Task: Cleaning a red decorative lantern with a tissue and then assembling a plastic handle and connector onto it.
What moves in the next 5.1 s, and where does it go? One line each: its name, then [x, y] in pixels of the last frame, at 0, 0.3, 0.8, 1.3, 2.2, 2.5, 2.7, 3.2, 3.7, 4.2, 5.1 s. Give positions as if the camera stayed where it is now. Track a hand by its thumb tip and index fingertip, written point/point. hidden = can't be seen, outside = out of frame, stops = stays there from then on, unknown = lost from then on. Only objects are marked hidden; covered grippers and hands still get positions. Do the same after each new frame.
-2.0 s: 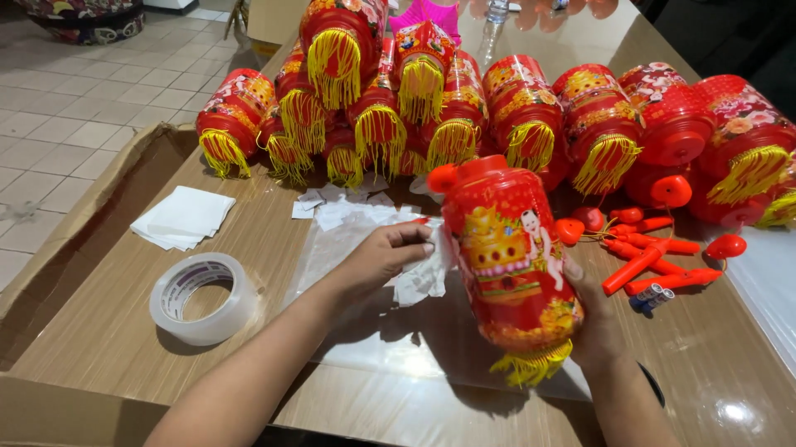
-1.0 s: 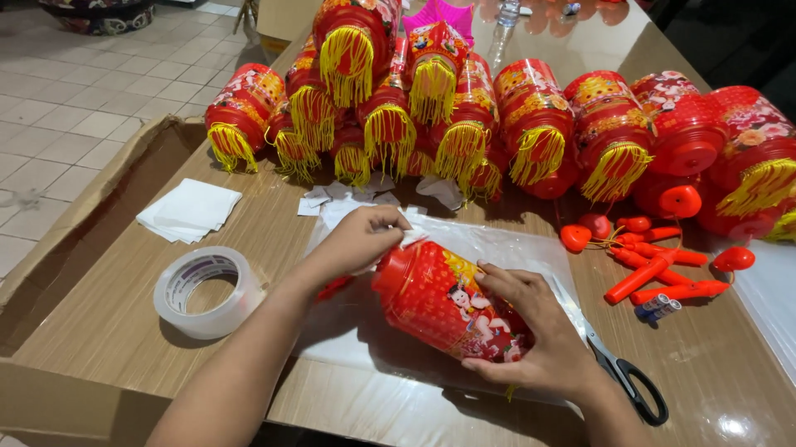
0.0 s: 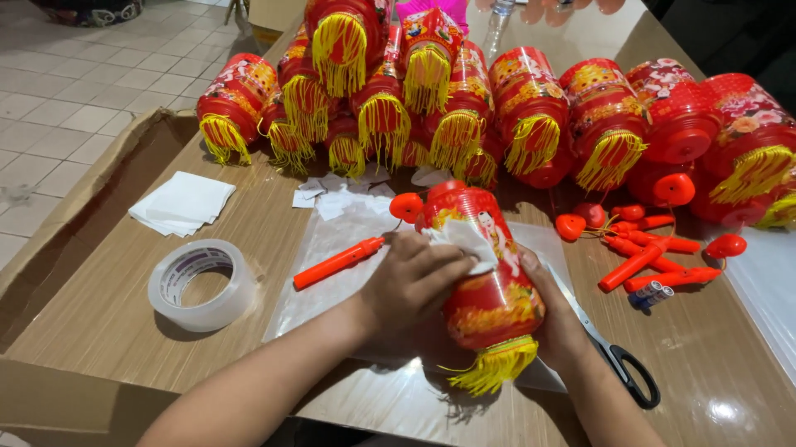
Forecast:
red decorative lantern with yellow tassel: [483, 271] [470, 269] [474, 281] [476, 282] [488, 257] [502, 253] [486, 265] [466, 244] [470, 253] [487, 259] [483, 252]
crumpled white tissue: [464, 243] [431, 203] [464, 245] [472, 251] [492, 313] [461, 259] [450, 230] [492, 291] [494, 307] [461, 233] [514, 326]
left hand: [454, 283]/[469, 259] [418, 235]/[438, 218] [446, 281]/[469, 262] [459, 293]/[480, 271] [499, 340]/[497, 338] [462, 301]/[474, 291] [445, 268]/[460, 255] [471, 327]/[479, 320] [489, 353]/[492, 354] [450, 274]/[469, 258] [499, 334]/[510, 334]
right hand: [522, 260]/[501, 248] [537, 348]/[503, 235] [464, 326]/[496, 240] [464, 331]/[502, 241] [467, 319]/[512, 238] [471, 314]/[518, 236] [466, 315]/[510, 236] [461, 317]/[479, 250] [475, 300]/[507, 235] [467, 312]/[521, 231] [481, 294]/[526, 230]

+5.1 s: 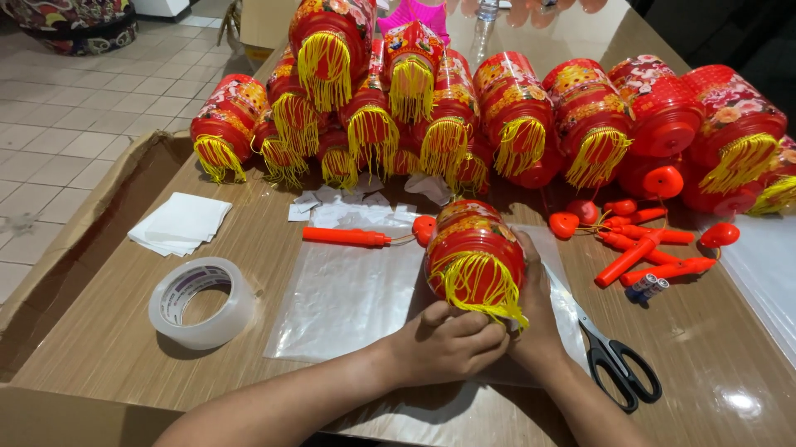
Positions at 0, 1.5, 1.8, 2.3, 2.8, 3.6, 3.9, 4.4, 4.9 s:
red decorative lantern with yellow tassel: [474, 255] [454, 244] [462, 274] [486, 251] [478, 247] [475, 248] [477, 253] [476, 246] [492, 245]
crumpled white tissue: [507, 325] [483, 289] [461, 248] [447, 232] [490, 291] [491, 290] [469, 260] [486, 280] [484, 284]
left hand: [493, 334]/[504, 334] [466, 338]/[481, 328] [451, 280]/[466, 271] [445, 264]/[456, 253] [486, 355]/[496, 316] [482, 334]/[496, 309] [470, 327]/[479, 280] [478, 319]/[493, 297] [490, 348]/[492, 304]
right hand: [475, 296]/[514, 230] [456, 323]/[470, 254] [455, 324]/[485, 241] [461, 306]/[526, 217] [472, 313]/[515, 228] [477, 299]/[510, 228] [470, 302]/[510, 229] [475, 302]/[509, 230] [475, 297]/[533, 213]

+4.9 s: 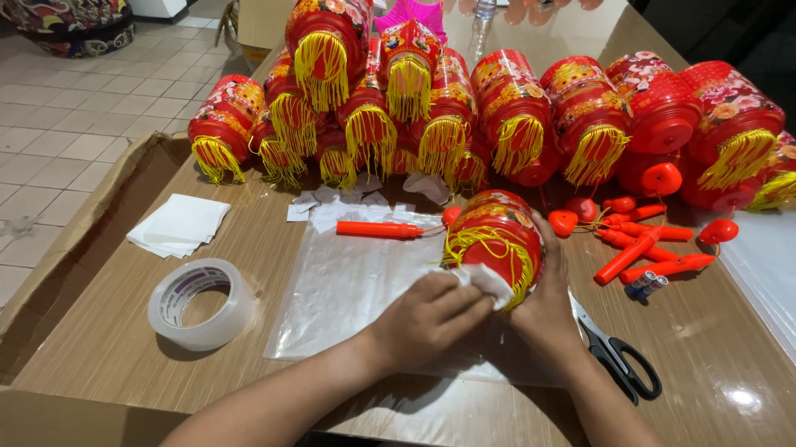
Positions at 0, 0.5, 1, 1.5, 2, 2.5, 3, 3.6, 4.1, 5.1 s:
red decorative lantern with yellow tassel: [493, 245] [529, 222] [515, 233] [520, 226] [531, 230] [523, 238] [532, 226] [524, 237] [519, 234] [512, 232]
crumpled white tissue: [485, 283] [417, 223] [436, 232] [418, 256] [437, 253] [437, 269] [430, 249] [448, 246] [410, 211] [407, 259]
red heart-shaped connector: [451, 216] [451, 216] [451, 216] [437, 251] [422, 286] [407, 322] [414, 288] [410, 287] [407, 287] hidden
left hand: [492, 348]/[493, 304] [420, 258]/[427, 243] [439, 260]/[447, 245] [420, 233]/[420, 226] [434, 268]/[440, 253] [439, 258]/[447, 248] [426, 242]/[421, 235] [448, 264]/[457, 256] [415, 223]/[416, 217] [417, 275]/[413, 248]
right hand: [476, 296]/[534, 212] [595, 231]/[547, 218] [602, 228]/[509, 237] [606, 233]/[533, 225] [619, 224]/[530, 223] [607, 220]/[522, 226] [626, 227]/[540, 223] [602, 222]/[527, 228] [611, 224]/[530, 226] [549, 252]/[534, 215]

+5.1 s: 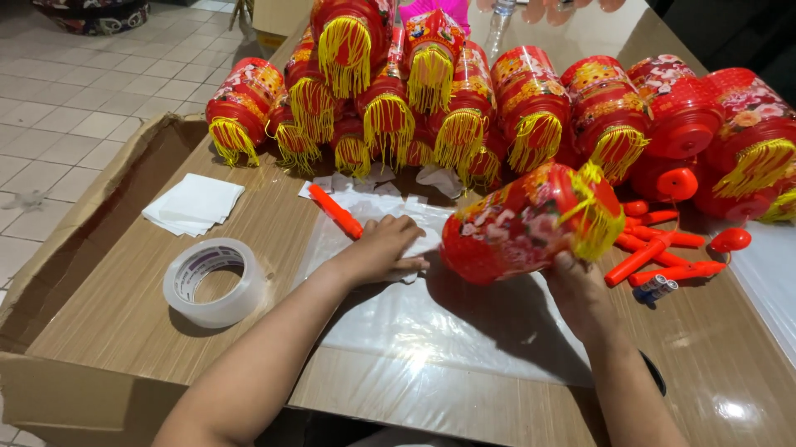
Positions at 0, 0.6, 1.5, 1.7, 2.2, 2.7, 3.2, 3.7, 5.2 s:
red decorative lantern with yellow tassel: [525, 226] [510, 232] [505, 232] [515, 229] [529, 220] [531, 215] [527, 212] [524, 209] [577, 228]
crumpled white tissue: [417, 248] [407, 245] [456, 281] [464, 284] [469, 280] [472, 275] [470, 289] [462, 303] [467, 294]
left hand: [426, 265]/[423, 239] [411, 252]/[402, 243] [462, 260]/[444, 279] [475, 286]/[458, 271] [471, 299]/[472, 261] [471, 293]/[478, 261] [476, 302]/[471, 266] [473, 317]/[463, 275] [479, 302]/[457, 269]
right hand: [562, 247]/[547, 210] [578, 222]/[511, 256] [471, 277]/[436, 302] [485, 265]/[455, 270] [505, 258]/[462, 268] [504, 258]/[475, 265] [496, 270]/[486, 279] [493, 263]/[479, 272] [497, 260]/[467, 252]

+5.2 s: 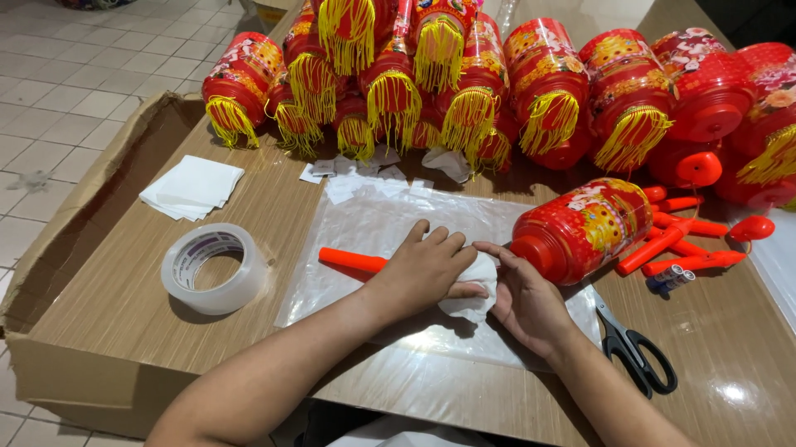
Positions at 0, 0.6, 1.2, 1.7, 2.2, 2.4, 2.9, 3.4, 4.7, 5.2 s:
crumpled white tissue: [473, 286] [428, 210] [437, 262] [472, 286] [460, 299] [459, 291] [419, 277] [463, 268] [417, 223] [323, 140]
red plastic handle stick: [354, 261] [354, 261] [369, 279] hidden hidden hidden [433, 276] [477, 269] [468, 252] [438, 260]
red heart-shaped connector: hidden [476, 258] [502, 248] [526, 252] [521, 257] [523, 256] [530, 253] [541, 258] stops
left hand: [485, 295]/[463, 259] [434, 211]/[425, 207] [456, 235]/[448, 257] [485, 288]/[466, 273] [481, 279]/[459, 282] [476, 268]/[464, 277] [432, 265]/[438, 254] [455, 282]/[456, 268] [426, 204]/[417, 213] [322, 150]/[313, 129]
right hand: [504, 251]/[473, 242] [498, 260]/[478, 256] [514, 256]/[477, 260] [505, 258]/[486, 260] [485, 263]/[486, 263] [491, 261]/[491, 261] [499, 256]/[494, 258] [488, 266]/[486, 265] [483, 267]/[480, 251] [482, 272]/[477, 258]

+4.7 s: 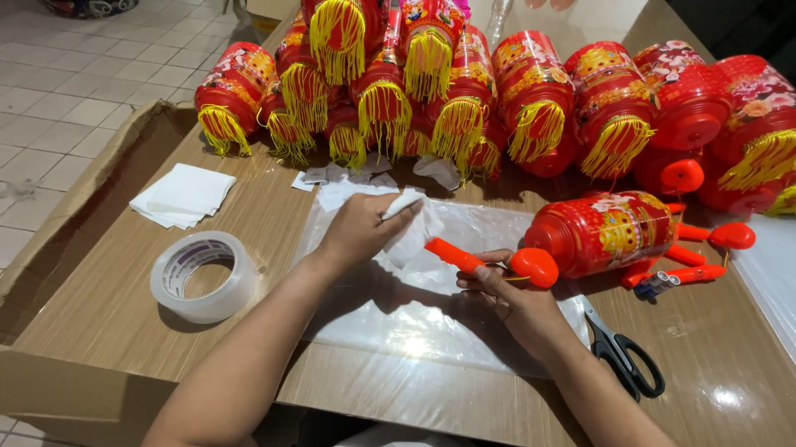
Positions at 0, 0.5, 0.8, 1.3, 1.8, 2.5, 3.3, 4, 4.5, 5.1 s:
crumpled white tissue: [408, 230] [315, 148] [307, 189] [296, 217] stops
red plastic handle stick: [456, 257] [424, 265] [426, 271] [451, 269] [437, 281] [439, 276] [446, 272] [439, 270] [427, 257] [435, 236]
red heart-shaped connector: [534, 267] [528, 268] [527, 268] [532, 270] [522, 273] [525, 268] [531, 266] [526, 267] [533, 266] [503, 266]
left hand: [417, 211]/[409, 219] [315, 158]/[306, 137] [310, 212]/[297, 170] [445, 289]/[448, 265] [439, 309]/[439, 275] [447, 296]/[452, 277] [447, 285]/[452, 268] [441, 287]/[453, 260] [433, 260]/[439, 265] [440, 253]/[448, 233]
right hand: [474, 272]/[471, 257] [473, 277]/[468, 264] [470, 283]/[465, 268] [476, 272]/[470, 269] [461, 292]/[457, 276] [452, 288]/[449, 273] [459, 283]/[456, 271] [451, 286]/[448, 265] [465, 281]/[465, 258] [476, 272]/[458, 301]

